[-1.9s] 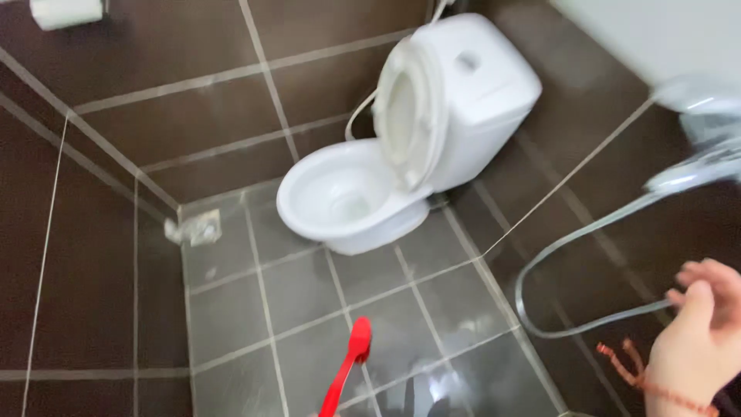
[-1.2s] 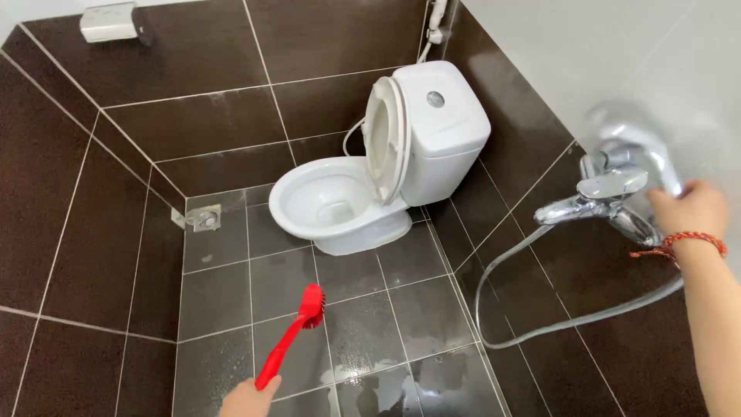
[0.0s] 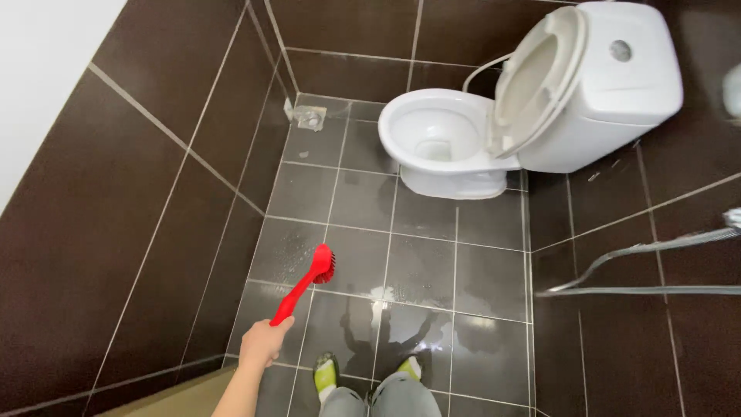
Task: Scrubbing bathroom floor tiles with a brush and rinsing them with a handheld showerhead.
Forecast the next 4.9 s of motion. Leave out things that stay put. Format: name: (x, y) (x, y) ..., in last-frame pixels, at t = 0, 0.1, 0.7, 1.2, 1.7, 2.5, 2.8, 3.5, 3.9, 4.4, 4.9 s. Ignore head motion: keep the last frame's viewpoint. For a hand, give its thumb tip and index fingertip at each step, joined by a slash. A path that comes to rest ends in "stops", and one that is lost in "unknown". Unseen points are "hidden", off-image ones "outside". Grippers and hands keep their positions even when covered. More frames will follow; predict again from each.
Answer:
red long-handled scrub brush: (301, 286) (288, 299) (260, 353) (282, 372) (272, 372) (266, 361) (282, 349) (320, 327) (318, 330) (310, 336) (300, 350)
chrome handheld showerhead with hose: hidden hidden (408, 304) (288, 401) (250, 390) (247, 376) (276, 389) (335, 387) (344, 381) (326, 385) (369, 412)
left hand: (292, 319)/(284, 335) (279, 332)/(273, 350) (254, 386)/(252, 405) outside/(293, 411) (285, 407)/(278, 402) (267, 384)/(271, 401) (279, 368)/(281, 381) (307, 348)/(317, 353) (304, 356)/(314, 358) (298, 362)/(310, 364) (290, 377)/(297, 382)

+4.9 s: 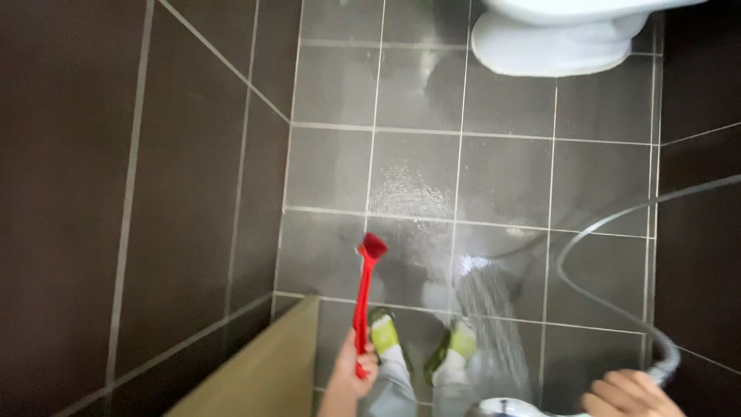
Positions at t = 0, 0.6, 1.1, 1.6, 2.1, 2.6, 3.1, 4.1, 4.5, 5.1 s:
red long-handled scrub brush: (364, 294) (332, 292) (326, 300) (327, 289) (323, 277) (308, 275) (299, 285) (294, 303) (288, 311) (354, 317)
chrome handheld showerhead with hose: (521, 410) outside outside (685, 406) outside outside outside (592, 338) (618, 316) (683, 103)
left hand: (357, 327)/(367, 333) (326, 309)/(331, 332) (302, 340)/(320, 350) (310, 322)/(327, 336) (305, 302)/(324, 319) (293, 296)/(310, 314) (284, 307)/(302, 325) (282, 328)/(301, 345) (295, 339)/(310, 356) (387, 348)/(389, 363)
right hand: (585, 403)/(592, 410) outside outside outside outside outside outside outside outside outside

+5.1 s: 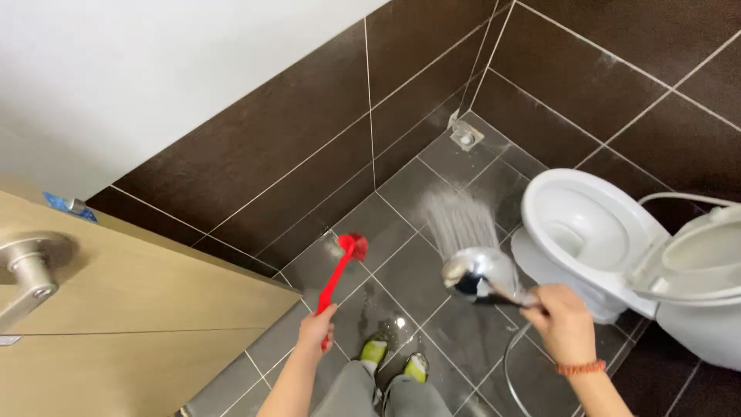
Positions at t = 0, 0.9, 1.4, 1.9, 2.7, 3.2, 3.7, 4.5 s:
red long-handled scrub brush: (333, 281) (315, 271) (309, 270) (310, 268) (305, 282) (336, 269) (354, 261) (355, 256)
chrome handheld showerhead with hose: (490, 281) (621, 213) (651, 206) (677, 204) (424, 271) (408, 291) (419, 288) (446, 295)
left hand: (335, 305)/(329, 314) (319, 292)/(314, 303) (313, 293)/(309, 302) (312, 290)/(311, 302) (308, 304)/(308, 313) (324, 290)/(337, 304) (339, 280)/(351, 293) (338, 275)/(345, 290)
right hand: (522, 312)/(532, 302) (596, 253)/(610, 278) (616, 244)/(626, 272) (635, 237)/(636, 264) (440, 302)/(450, 299) (427, 315)/(436, 312) (441, 316)/(453, 316) (459, 335)/(468, 335)

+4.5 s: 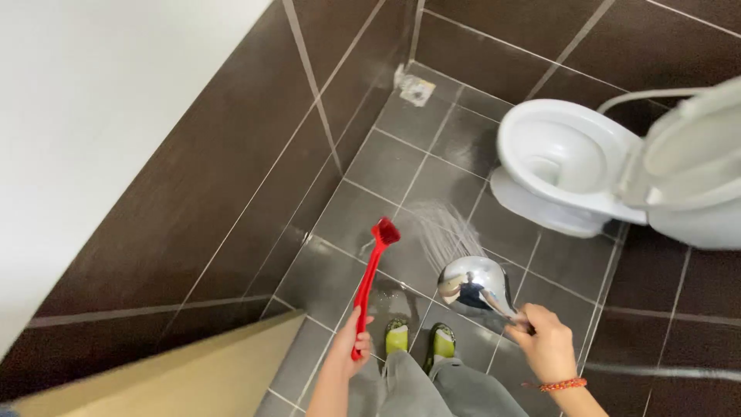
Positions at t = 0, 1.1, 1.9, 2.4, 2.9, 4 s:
red long-handled scrub brush: (369, 278) (402, 251) (393, 255) (387, 257) (370, 264) (347, 273)
chrome handheld showerhead with hose: (484, 292) outside outside (712, 357) (532, 297) (498, 279)
left hand: (359, 306)/(371, 319) (384, 287)/(377, 296) unknown
right hand: (512, 331)/(524, 329) outside outside (671, 383)/(672, 403) (555, 340)/(574, 346) (547, 303)/(554, 301)

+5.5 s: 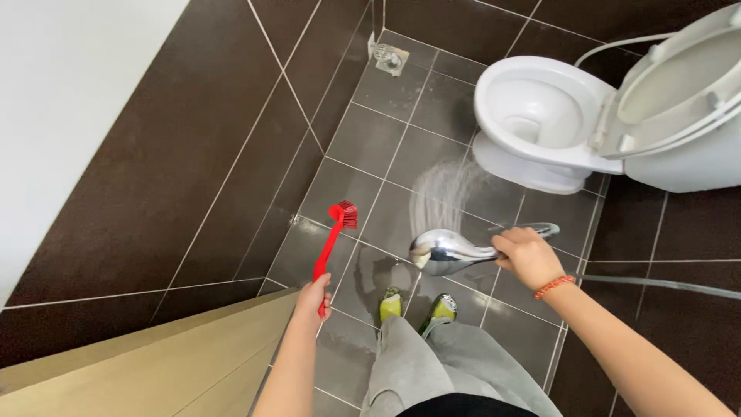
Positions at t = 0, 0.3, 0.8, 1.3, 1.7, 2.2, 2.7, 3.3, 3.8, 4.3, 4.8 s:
red long-handled scrub brush: (328, 248) (313, 256) (301, 275) (290, 293) (295, 286) (302, 269) (312, 261) (384, 230) (488, 251) (523, 293) (529, 294)
chrome handheld showerhead with hose: (452, 251) (421, 231) (413, 241) (381, 245) (381, 269) (414, 214) (448, 240) (524, 319) (528, 368) (541, 392) (578, 379)
left hand: (331, 275)/(329, 284) (317, 284)/(316, 293) (311, 304)/(310, 312) (304, 319)/(303, 328) (306, 313)/(308, 323) (307, 300)/(311, 309) (312, 292)/(313, 302) (371, 251)/(367, 262) (474, 264)/(467, 275) (508, 293)/(499, 294) (516, 292)/(504, 291)
right hand: (497, 263)/(497, 247) (460, 253)/(455, 221) (439, 270)/(449, 262) (424, 261)/(422, 245) (423, 269)/(430, 264) (452, 235)/(465, 229) (485, 260)/(497, 259) (538, 353)/(550, 354) (520, 405)/(524, 410) (533, 401)/(527, 406) (561, 388)/(565, 401)

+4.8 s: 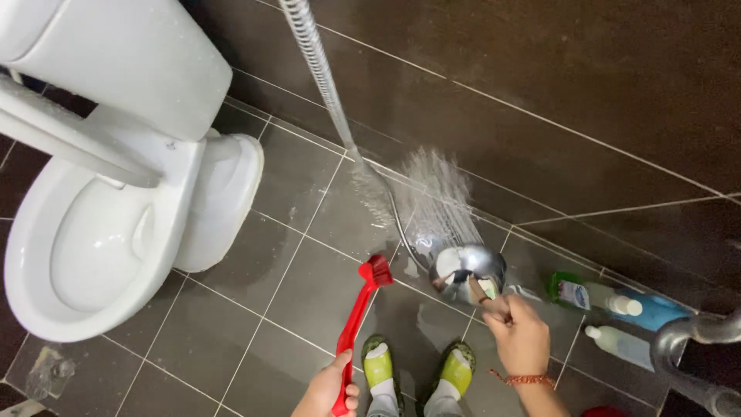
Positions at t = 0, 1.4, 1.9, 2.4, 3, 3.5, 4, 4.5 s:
red long-handled scrub brush: (355, 319) (508, 210) (510, 208) (502, 218) stops
chrome handheld showerhead with hose: (475, 281) hidden hidden hidden outside outside outside outside
left hand: (350, 349)/(346, 376) (514, 192)/(536, 203) (509, 202)/(544, 216) (362, 374)/(369, 361) outside outside outside outside

